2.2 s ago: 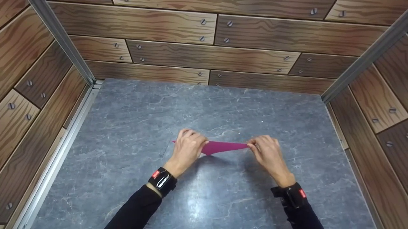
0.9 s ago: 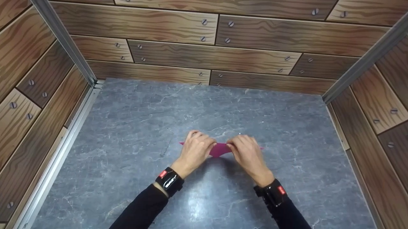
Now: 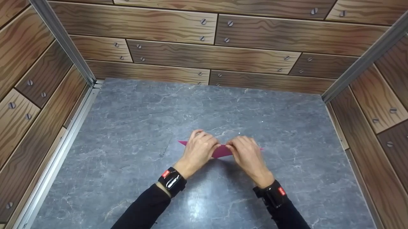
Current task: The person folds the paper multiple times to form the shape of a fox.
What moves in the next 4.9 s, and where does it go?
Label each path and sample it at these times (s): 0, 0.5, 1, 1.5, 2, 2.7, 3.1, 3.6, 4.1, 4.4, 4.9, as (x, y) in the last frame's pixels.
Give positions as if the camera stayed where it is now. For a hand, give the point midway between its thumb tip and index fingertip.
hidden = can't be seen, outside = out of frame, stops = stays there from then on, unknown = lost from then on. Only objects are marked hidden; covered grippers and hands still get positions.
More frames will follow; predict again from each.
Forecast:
pink origami paper: (221, 150) (221, 150) (221, 151) (222, 151) (224, 151) (226, 151) (228, 152) (230, 151) (233, 147) (226, 149) (222, 158)
left hand: (225, 147) (223, 147) (221, 147) (217, 147) (215, 147) (211, 146) (207, 146) (202, 145) (198, 139) (212, 140) (211, 145)
right hand: (233, 148) (234, 148) (235, 149) (236, 149) (239, 149) (241, 148) (243, 149) (244, 148) (248, 146) (241, 147) (241, 150)

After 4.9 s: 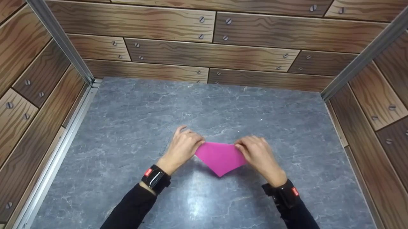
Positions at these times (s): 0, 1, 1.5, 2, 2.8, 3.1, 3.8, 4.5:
pink origami paper: (221, 156) (219, 153) (217, 151) (217, 151) (216, 151) (217, 151) stops
left hand: (210, 144) (215, 159) (217, 158) (216, 158) (214, 159) (215, 159) (215, 159) (216, 155)
right hand: (241, 148) (238, 145) (235, 143) (234, 146) (225, 159) (225, 161) (225, 160) (229, 160)

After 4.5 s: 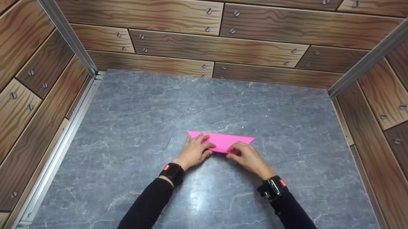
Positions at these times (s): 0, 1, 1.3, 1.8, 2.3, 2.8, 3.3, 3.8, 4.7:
right hand: (232, 156) (233, 147) (232, 146) (231, 145) (231, 145) (232, 145) (231, 145) (232, 145) (228, 150)

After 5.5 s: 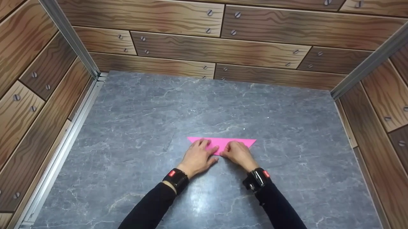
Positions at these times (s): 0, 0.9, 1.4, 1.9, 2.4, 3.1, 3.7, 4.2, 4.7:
right hand: (230, 156) (242, 157) (249, 158) (234, 156) stops

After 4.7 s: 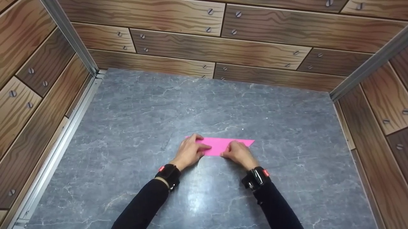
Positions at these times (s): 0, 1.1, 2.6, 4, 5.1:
left hand: (214, 152) (214, 152) (215, 152) (222, 163) (219, 158)
right hand: (230, 157) (223, 157) (246, 158) (226, 146) (226, 136)

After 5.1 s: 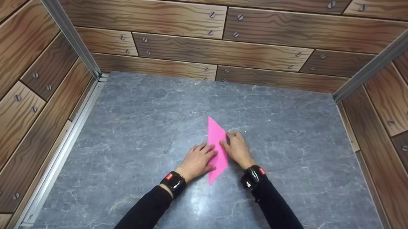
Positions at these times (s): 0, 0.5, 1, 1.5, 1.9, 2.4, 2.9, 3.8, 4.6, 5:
pink origami paper: (217, 148) (217, 148) (219, 146) (223, 143) (224, 145) (226, 149) (224, 146) (224, 145) (223, 138) (223, 137)
left hand: (222, 161) (222, 161) (219, 152) (220, 144) (223, 149) (224, 151) (223, 150) (223, 148) (222, 141) (222, 139)
right hand: (229, 139) (230, 138) (232, 140) (237, 139) (239, 140) (241, 136) (238, 142) (237, 147) (237, 151) (237, 152)

